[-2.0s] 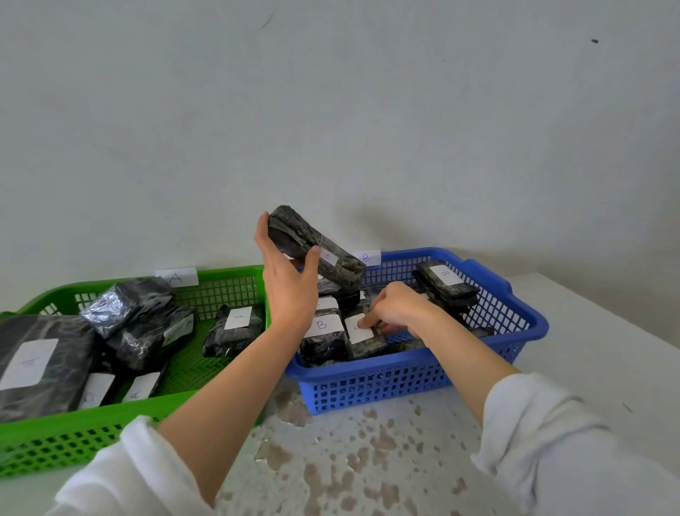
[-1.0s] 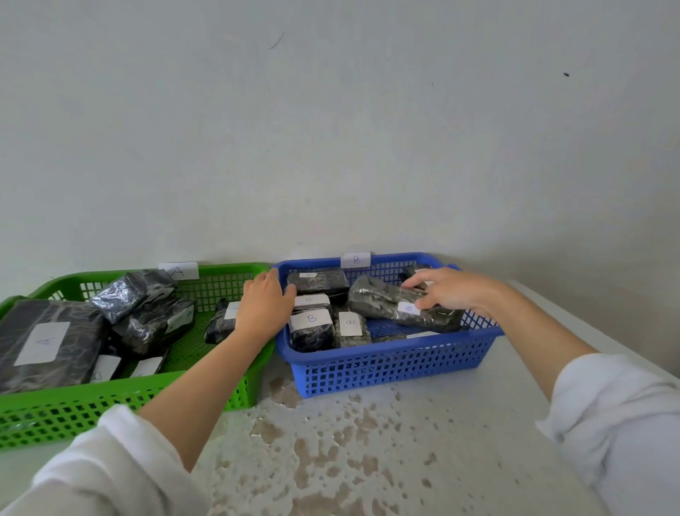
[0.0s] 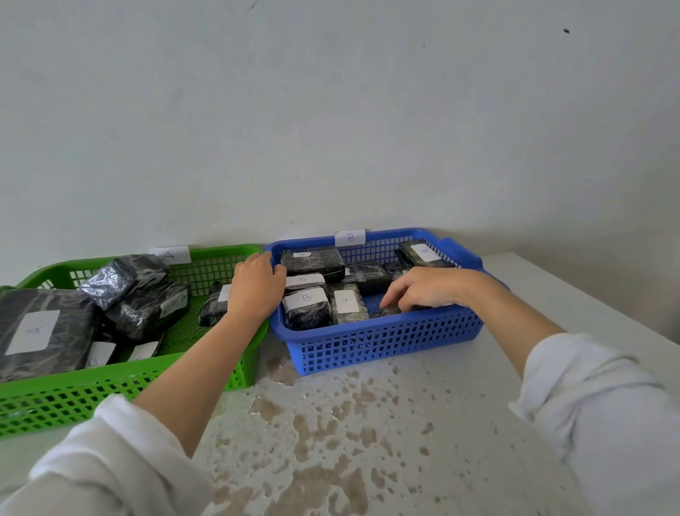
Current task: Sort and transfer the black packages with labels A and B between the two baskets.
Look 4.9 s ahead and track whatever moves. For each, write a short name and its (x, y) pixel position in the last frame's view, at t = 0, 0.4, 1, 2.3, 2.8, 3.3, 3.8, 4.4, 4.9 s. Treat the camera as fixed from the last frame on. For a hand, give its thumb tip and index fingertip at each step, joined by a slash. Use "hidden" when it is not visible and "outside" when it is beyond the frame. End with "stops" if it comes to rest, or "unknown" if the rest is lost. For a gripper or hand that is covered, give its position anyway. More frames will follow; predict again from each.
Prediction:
shiny black boxy package labeled A: (122, 279) (122, 279) (122, 279) (144, 256) (227, 246) (210, 275) (218, 271) (207, 272) (195, 273)
medium black package labeled A: (148, 310) (148, 310) (148, 310) (148, 310) (148, 310) (138, 275) (149, 261) (149, 257) (161, 292)
left hand: (275, 262)/(273, 275) (276, 261)/(273, 275) (276, 261)/(274, 273) (130, 274)/(122, 246) (176, 302)/(154, 258) (138, 280)/(123, 261) (134, 284)/(139, 237) (150, 274)/(121, 249) (83, 293)/(73, 283)
right hand: (399, 306)/(376, 307) (338, 319)/(346, 289) (342, 310)/(346, 284) (164, 223)/(178, 245) (232, 224)/(248, 211) (225, 286)/(194, 257) (221, 274)/(222, 250) (171, 268)/(172, 240) (153, 298)/(160, 269)

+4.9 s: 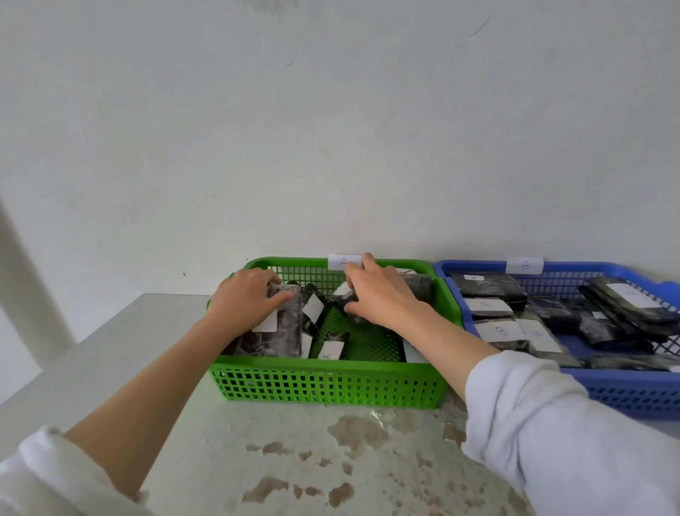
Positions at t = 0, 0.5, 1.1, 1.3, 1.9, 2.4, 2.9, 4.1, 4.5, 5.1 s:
large flat black package labeled A: (266, 322) (265, 318) (342, 279) (364, 310) (375, 343) stops
slim black package labeled A: hidden hidden (273, 339) (273, 339) (270, 340) (234, 296) (232, 284) (342, 271) (350, 292) (344, 289)
narrow black package labeled B: (306, 345) (306, 345) (306, 345) (306, 345) (306, 345) (297, 348) (302, 296) (403, 260) (378, 268) (356, 284)
left hand: (293, 287)/(281, 277) (286, 289)/(274, 270) (285, 257)/(287, 259) (292, 313)/(289, 309) (290, 323)/(284, 317) (244, 259)/(241, 255) (228, 245)/(228, 246) (320, 260)/(313, 261) (333, 278)/(326, 277) (285, 267)/(275, 263)
right hand: (344, 301)/(349, 275) (342, 312)/(353, 295) (357, 265)/(347, 250) (372, 285)/(350, 267) (378, 314)/(365, 315) (275, 333)/(305, 334) (301, 270)/(317, 266) (409, 235)/(415, 227) (378, 243)/(383, 233) (347, 269)/(352, 245)

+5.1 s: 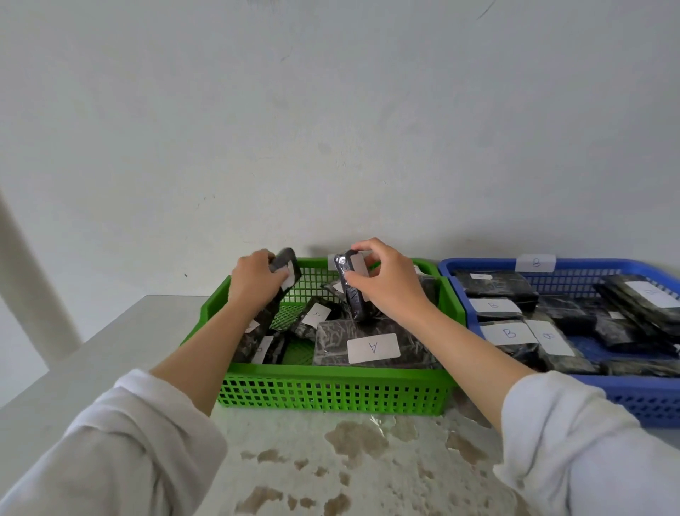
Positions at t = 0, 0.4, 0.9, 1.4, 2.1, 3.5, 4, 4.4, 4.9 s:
narrow black package labeled B: (355, 285) (437, 257) (581, 308) (542, 325) stops
small black rectangular package labeled B: (282, 275) (345, 234) (488, 273) (492, 275) (515, 270) (560, 297) (586, 276) (562, 291) (554, 289)
left hand: (284, 268)/(275, 264) (346, 221)/(324, 216) (491, 260)/(464, 252) (492, 259)/(461, 249) (512, 258)/(489, 246) (459, 302)/(445, 266) (459, 302)/(446, 265) (459, 303)/(445, 269) (460, 301)/(444, 274)
right hand: (345, 269)/(351, 245) (435, 237)/(447, 214) (573, 289)/(575, 266) (530, 303)/(536, 293) (548, 262)/(535, 256) (576, 295)/(576, 290) (587, 288)/(618, 255) (557, 292)/(605, 281) (544, 291)/(564, 283)

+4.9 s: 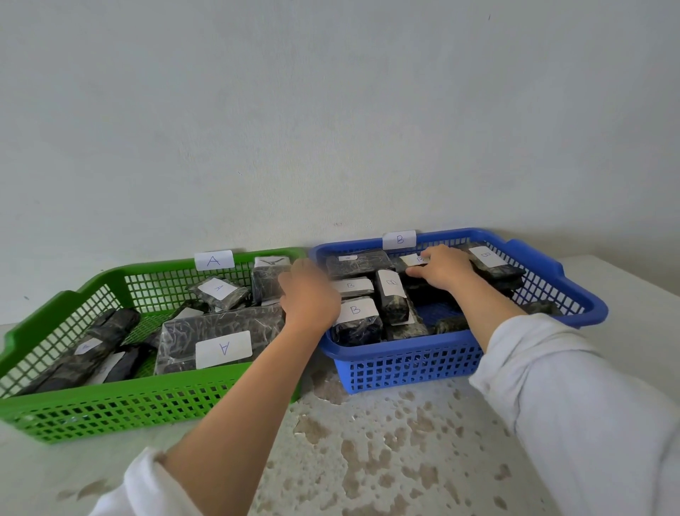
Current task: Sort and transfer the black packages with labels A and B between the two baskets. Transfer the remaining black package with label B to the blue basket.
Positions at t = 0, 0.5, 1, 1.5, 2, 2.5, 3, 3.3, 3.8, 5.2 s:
medium black package labeled A: (221, 297) (221, 297) (221, 297) (221, 297) (221, 297) (221, 297) (221, 297) (221, 297) (221, 297) (182, 287)
slim black package labeled A: (217, 288) (217, 288) (217, 288) (217, 288) (217, 288) (217, 288) (217, 288) (217, 288) (210, 307) hidden
long rolled black package: (88, 348) (88, 348) (97, 339) (107, 344) (47, 294) (31, 290) (53, 279) (112, 341) hidden (90, 367)
flat black package labeled B: (114, 366) (114, 366) (114, 366) (114, 366) (114, 366) (101, 359) (167, 245) (224, 215) (242, 225) (265, 228)
left hand: (319, 286)/(307, 261) (268, 272)/(269, 277) (108, 350)/(82, 339) (113, 372)/(107, 322) (73, 303)/(51, 275) (59, 299)/(30, 263) (83, 285)/(49, 248) (142, 347)/(118, 331) (217, 312)/(211, 298) (193, 262)/(172, 252)
right hand: (405, 265)/(425, 256) (297, 260)/(305, 249) (152, 360)/(176, 315) (169, 334)/(173, 313) (115, 348)/(134, 339) (82, 361)/(132, 327) (175, 223)/(193, 222) (237, 194)/(255, 191) (257, 203)/(270, 202) (281, 217)/(297, 217)

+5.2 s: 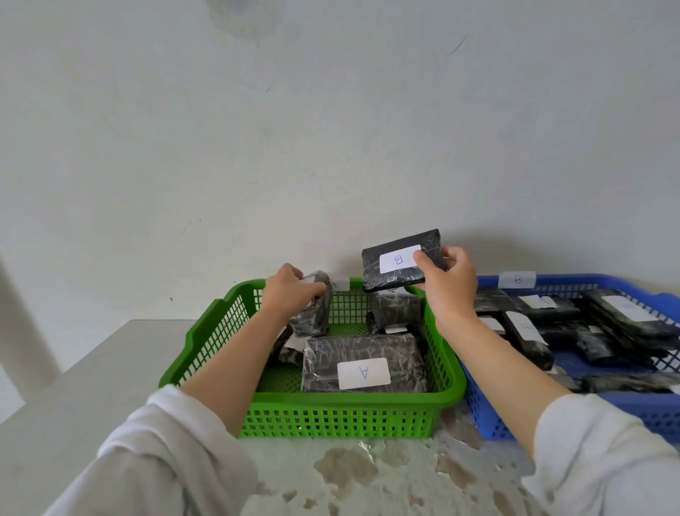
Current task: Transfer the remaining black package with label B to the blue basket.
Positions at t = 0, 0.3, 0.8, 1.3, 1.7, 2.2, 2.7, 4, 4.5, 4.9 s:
shiny black boxy package labeled A: (397, 305) (397, 305) (400, 307) (394, 303) (340, 293) (284, 280) (323, 317) (344, 319) stops
medium black package labeled A: (311, 305) (270, 324) (309, 328) (309, 328) (309, 328) (309, 328) hidden hidden hidden hidden
large flat black package labeled A: (363, 367) (363, 367) (363, 367) (363, 367) (363, 367) (363, 367) (363, 367) (270, 328) (279, 339) (278, 344)
flat black package labeled B: (402, 260) (404, 260) (468, 255) (463, 260) (445, 264) (397, 279) (390, 284) (418, 274) (397, 286) (420, 306)
left hand: (322, 283)/(300, 272) (290, 310)/(275, 291) (417, 293)/(377, 303) (417, 300)/(395, 296) (346, 294)/(333, 288) (297, 298)/(285, 278) (329, 309)/(332, 291) (265, 296)/(240, 300) (274, 310)/(259, 312) (388, 279)/(385, 281)
right hand: (417, 250)/(430, 251) (421, 250)/(435, 250) (486, 247)/(504, 250) (482, 253)/(498, 255) (461, 257)/(477, 257) (412, 268)/(428, 265) (405, 272)/(421, 267) (435, 263)/(452, 262) (411, 274)/(427, 270) (433, 272)/(450, 266)

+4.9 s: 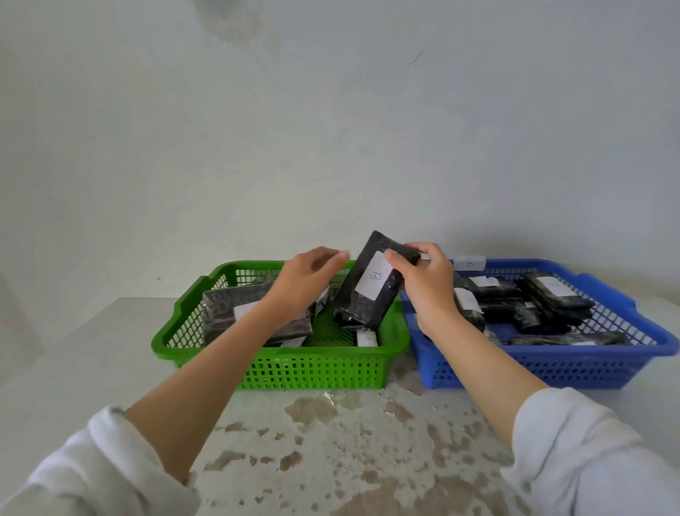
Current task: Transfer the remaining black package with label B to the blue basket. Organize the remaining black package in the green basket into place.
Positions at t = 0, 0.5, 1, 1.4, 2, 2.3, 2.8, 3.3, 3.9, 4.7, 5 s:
large flat black package labeled A: (255, 313) (255, 313) (255, 313) (255, 313) (255, 313) (255, 313) (255, 313) (255, 313) (258, 315) (245, 282) (256, 283)
flat black package labeled B: (374, 279) (527, 279) (521, 281) (528, 301) (528, 265) (499, 272) (486, 277) (493, 277) stops
chunky black package with barcode label: (353, 303) (353, 303) (353, 303) (353, 303) (353, 303) (353, 303) (353, 303) (351, 305) (348, 306) (343, 294) (343, 310)
left hand: (347, 255)/(347, 258) (417, 279)/(388, 265) (403, 288)/(393, 289) (402, 288)/(391, 289) (402, 287)/(395, 295) (401, 287)/(394, 293) (402, 286)/(394, 293) (398, 289)/(376, 297) (257, 329)/(241, 286) (235, 266)/(222, 270) (241, 268)/(232, 276)
right hand: (385, 251)/(401, 246) (541, 245)/(545, 236) (498, 255)/(511, 245) (504, 274)/(488, 267) (552, 255)/(570, 253) (515, 267)/(526, 260) (477, 281)/(481, 269) (435, 275)/(433, 269) (343, 304)/(338, 284) (340, 308)/(331, 282) (336, 336)/(323, 299)

